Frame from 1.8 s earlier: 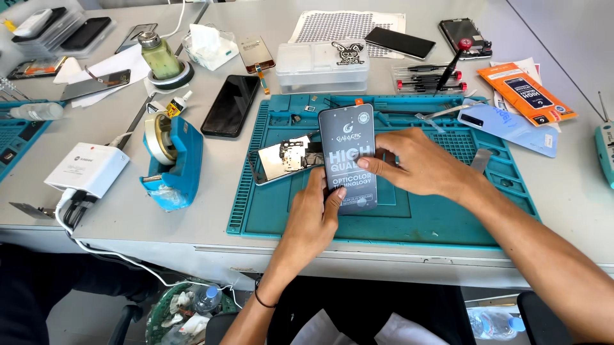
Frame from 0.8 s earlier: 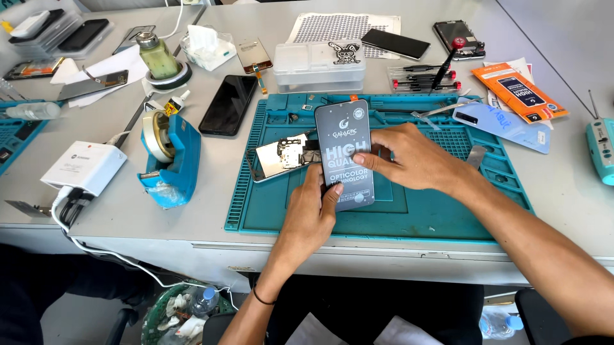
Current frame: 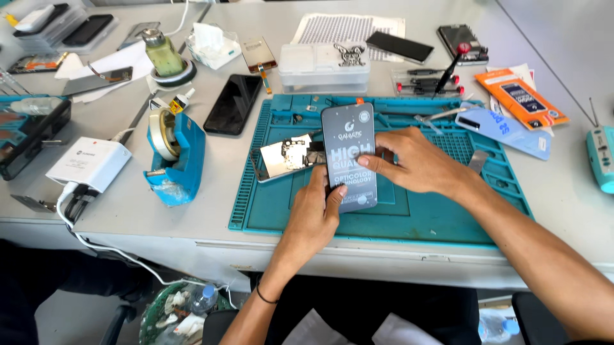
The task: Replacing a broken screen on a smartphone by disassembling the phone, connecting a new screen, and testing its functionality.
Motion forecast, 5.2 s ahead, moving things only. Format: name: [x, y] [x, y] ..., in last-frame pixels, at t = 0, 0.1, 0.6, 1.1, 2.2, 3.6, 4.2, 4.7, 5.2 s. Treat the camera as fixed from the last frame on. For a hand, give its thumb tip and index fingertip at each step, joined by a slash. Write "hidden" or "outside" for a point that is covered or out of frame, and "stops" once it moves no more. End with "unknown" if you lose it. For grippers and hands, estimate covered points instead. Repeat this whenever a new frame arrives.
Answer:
left hand: [342, 186]/[340, 176] [344, 187]/[339, 177] [343, 186]/[340, 176] [343, 187]/[339, 171] [346, 186]/[341, 170] [353, 190]/[342, 172] stops
right hand: [360, 157]/[374, 161] [360, 156]/[373, 163] [362, 155]/[373, 163] [376, 145]/[382, 168] [369, 171]/[375, 167] [372, 165]/[376, 162] stops

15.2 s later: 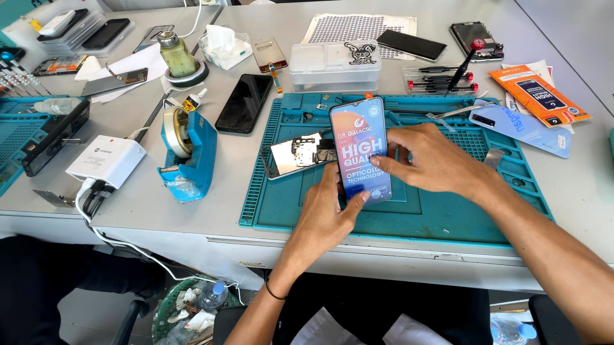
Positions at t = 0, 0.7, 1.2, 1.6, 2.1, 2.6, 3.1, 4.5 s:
left hand: [362, 190]/[349, 167] [361, 211]/[338, 156] [357, 210]/[336, 154] [358, 206]/[336, 150] [363, 205]/[338, 152] [364, 206]/[340, 152] [365, 205]/[339, 152] [360, 202]/[341, 155]

